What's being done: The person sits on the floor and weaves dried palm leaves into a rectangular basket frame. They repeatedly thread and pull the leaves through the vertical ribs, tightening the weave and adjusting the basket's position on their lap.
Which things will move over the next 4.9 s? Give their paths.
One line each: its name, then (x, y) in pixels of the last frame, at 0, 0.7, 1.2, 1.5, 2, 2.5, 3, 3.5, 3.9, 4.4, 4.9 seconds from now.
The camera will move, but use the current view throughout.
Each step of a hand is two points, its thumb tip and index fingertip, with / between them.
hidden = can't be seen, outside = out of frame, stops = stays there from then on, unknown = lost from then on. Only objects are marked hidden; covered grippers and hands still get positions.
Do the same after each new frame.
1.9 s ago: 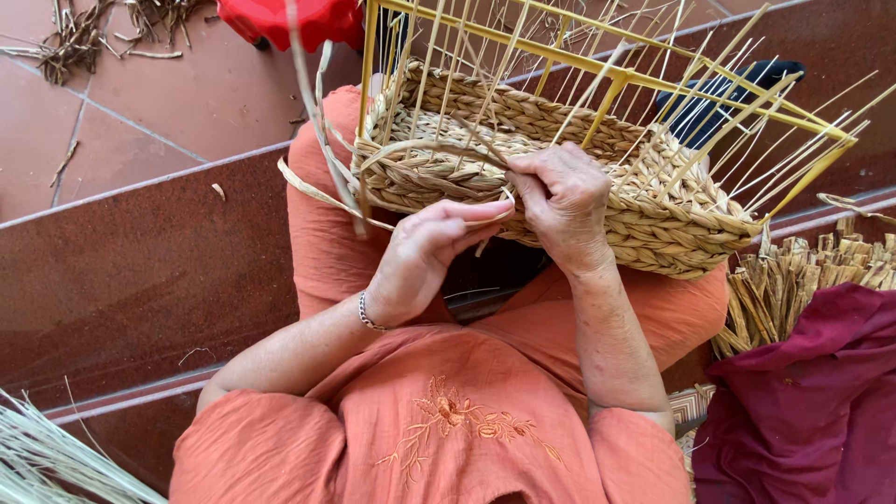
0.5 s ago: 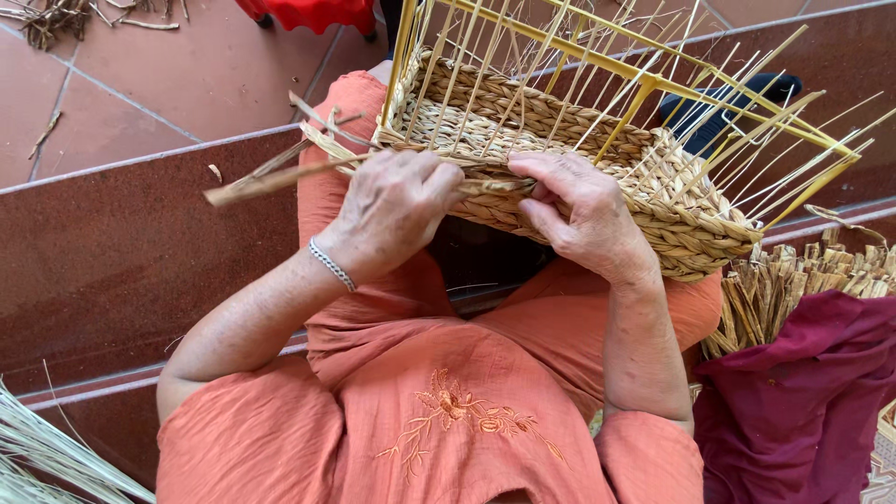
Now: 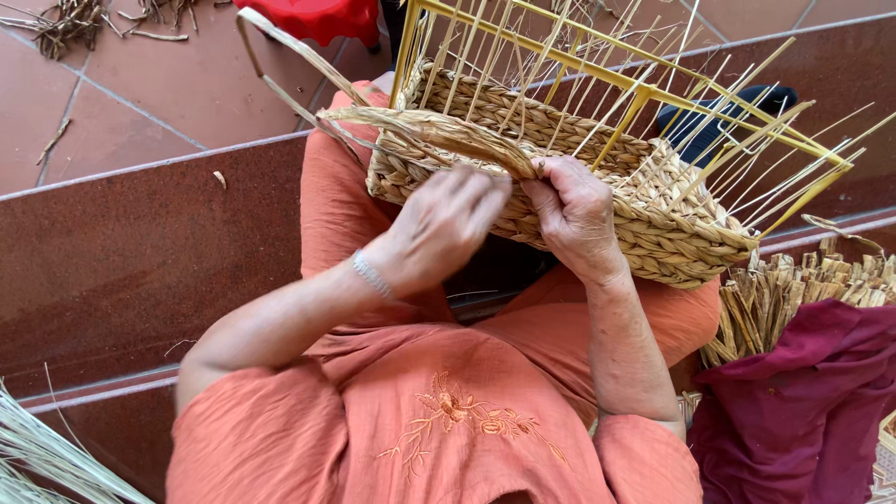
woven basket with yellow frame: (574, 161) (576, 162) (573, 164) (574, 162) (576, 164) (569, 161) (577, 160) (575, 158) (578, 161) (578, 164) (581, 187)
left hand: (493, 211)/(512, 174) (440, 167)/(467, 171) (461, 209)/(491, 220) (463, 193)/(469, 133) (418, 192)/(398, 184) (427, 199)/(431, 173) (451, 167)/(431, 157) (476, 154)/(486, 143) (429, 140)/(448, 154) (438, 156)/(443, 126) (367, 146)/(344, 151)
right hand: (526, 180)/(529, 170) (515, 166)/(525, 158) (516, 166)/(526, 146) (508, 179)/(502, 166) (510, 158)/(522, 151) (503, 159)/(498, 147) (491, 196)/(487, 163) (504, 171)/(506, 160) (499, 167)/(499, 148) (490, 171)/(492, 165) (488, 181)/(494, 173)

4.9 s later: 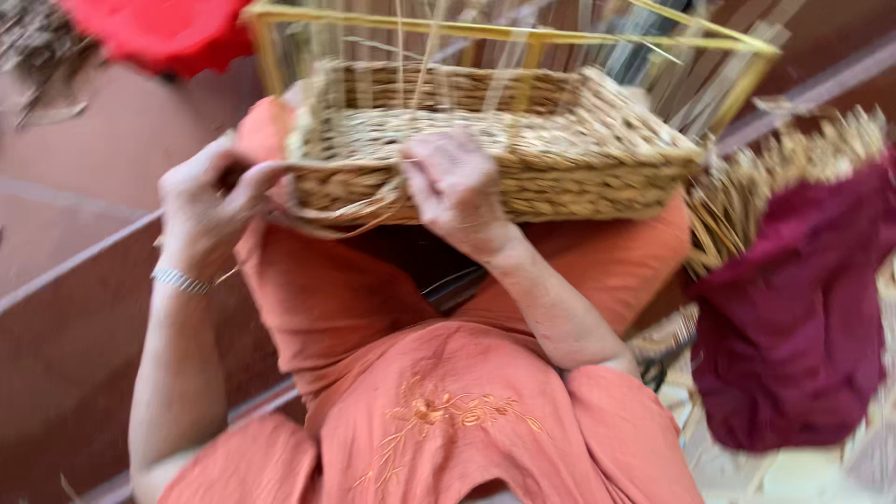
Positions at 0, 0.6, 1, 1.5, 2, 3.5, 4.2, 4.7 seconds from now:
woven basket with yellow frame: (497, 133) (470, 167) (477, 162) (503, 132) (471, 111) (445, 108) (459, 98) (448, 108)
dried palm leaf strand: hidden hidden hidden (516, 292) (119, 294) (260, 202) hidden hidden
left hand: (274, 162)/(253, 175) (237, 216)/(230, 235) (252, 211)/(240, 219) (337, 262)/(347, 242) unknown
right hand: (400, 159)/(402, 149) (713, 225)/(715, 223) (716, 222)/(722, 223) (408, 264)/(412, 258) (405, 142)/(403, 118) (390, 153)/(365, 135) (392, 152)/(381, 138) (380, 147)/(370, 127)

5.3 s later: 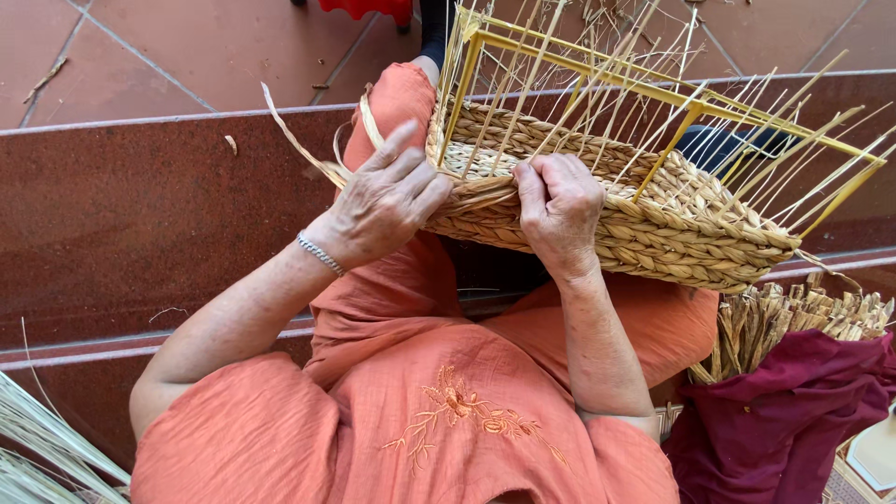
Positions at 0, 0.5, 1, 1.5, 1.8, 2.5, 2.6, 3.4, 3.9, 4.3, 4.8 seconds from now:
woven basket with yellow frame: (616, 175) (601, 172) (607, 171) (607, 173) (611, 174) (607, 167) stops
left hand: (432, 189)/(439, 177) (420, 213)/(414, 170) (404, 143)/(387, 113) (516, 139)/(518, 111) (414, 100)/(438, 107) (434, 178)/(430, 169) (429, 182)/(422, 170) (465, 175)/(474, 155) (428, 89)/(442, 96) (450, 157)/(453, 161) (494, 124)/(502, 79)
right hand: (518, 164)/(525, 173) (512, 161)/(513, 150) (502, 175)/(507, 168) (515, 169)/(520, 162) (514, 163)/(518, 157) (505, 154)/(510, 155) (509, 157)/(522, 143) (493, 165)/(493, 151) (495, 160)/(494, 146) (484, 159)/(494, 144) (506, 160)/(513, 141)

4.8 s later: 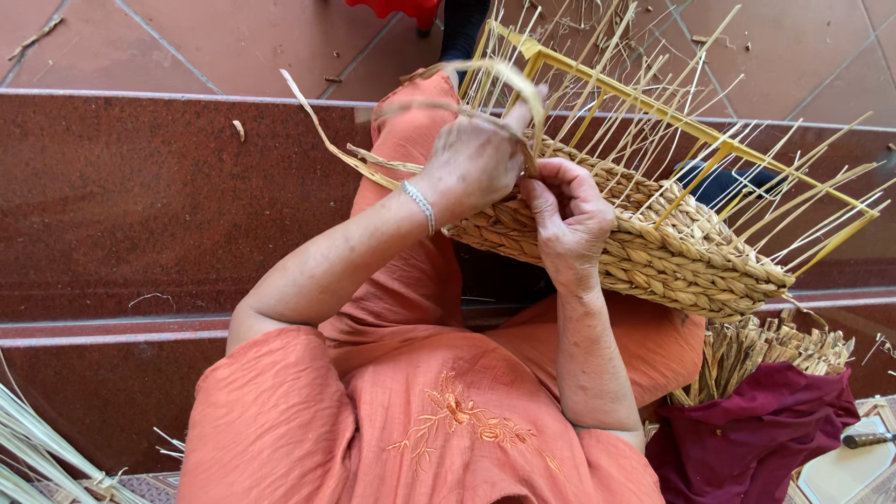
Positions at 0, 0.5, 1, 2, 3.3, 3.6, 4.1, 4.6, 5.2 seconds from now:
woven basket with yellow frame: (623, 199) (621, 199) (624, 200) (554, 243) (611, 194) (607, 192) (604, 186) (597, 187) (604, 196)
dried palm leaf strand: hidden hidden hidden hidden (295, 155) (345, 120) (339, 100) (331, 104) (303, 110)
left hand: (517, 146)/(530, 105) (447, 119)/(462, 142) (473, 180)/(483, 133) (374, 187)/(370, 190) (135, 46)/(117, 31) (480, 185)/(474, 170) (471, 204)/(470, 183) (424, 217)/(419, 202) (479, 157)/(489, 141)
right hand: (527, 184)/(536, 166) (521, 177)/(524, 167) (503, 185)/(504, 181) (690, 385)/(695, 385) (507, 180)/(517, 163) (511, 196)/(518, 191) (512, 176)/(527, 159) (494, 180)/(487, 160) (502, 162)/(520, 149)

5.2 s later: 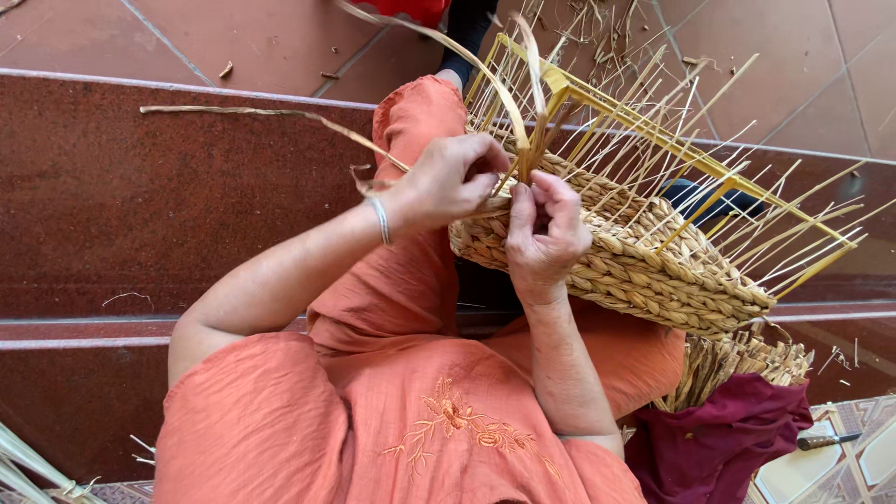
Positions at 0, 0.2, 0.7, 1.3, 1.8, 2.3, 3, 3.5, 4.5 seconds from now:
woven basket with yellow frame: (616, 224) (619, 222) (618, 221) (613, 220) (613, 223) (606, 218) (611, 219) (659, 153) (638, 304)
dried palm leaf strand: (322, 120) (319, 118) (316, 101) (304, 157) (350, 154) (344, 141) hidden hidden hidden
left hand: (493, 175)/(504, 160) (499, 166)/(528, 152) (476, 153)/(495, 124) (415, 122)/(397, 124) (240, 38)/(289, 73) (449, 224)/(445, 190) (455, 135)/(455, 108) (467, 107)/(455, 96) (523, 290)/(513, 216)
right hand: (519, 185)/(539, 174) (505, 185)/(517, 169) (485, 204)/(499, 188) (641, 256)/(633, 253) (502, 205)/(507, 188) (498, 186)/(502, 179) (485, 176)/(504, 183) (766, 137)/(804, 145) (719, 395)/(744, 396)

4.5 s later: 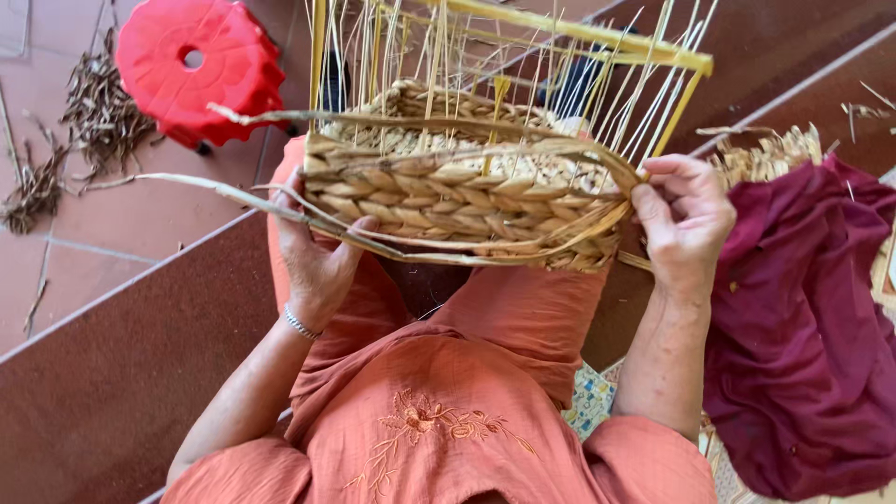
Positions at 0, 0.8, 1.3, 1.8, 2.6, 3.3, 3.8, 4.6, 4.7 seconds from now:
woven basket with yellow frame: (469, 161) (489, 200) (486, 195) (487, 193) (479, 181) (482, 187) (478, 184) (493, 196) (486, 192)
left hand: (373, 217)/(302, 164) (314, 308)/(278, 329) (555, 487)/(585, 455) (502, 205)/(512, 147) (571, 210)/(576, 194) (576, 338)/(599, 302) (479, 259)/(496, 237) (493, 252)/(493, 236) (470, 245)/(454, 226)
right hand: (638, 189)/(653, 171) (616, 248)/(627, 221) (618, 225)/(630, 222) (612, 230)/(622, 219) (617, 220)/(613, 216) (600, 221)/(611, 215) (607, 213)/(612, 221) (587, 254)/(589, 233) (590, 237)/(595, 224)

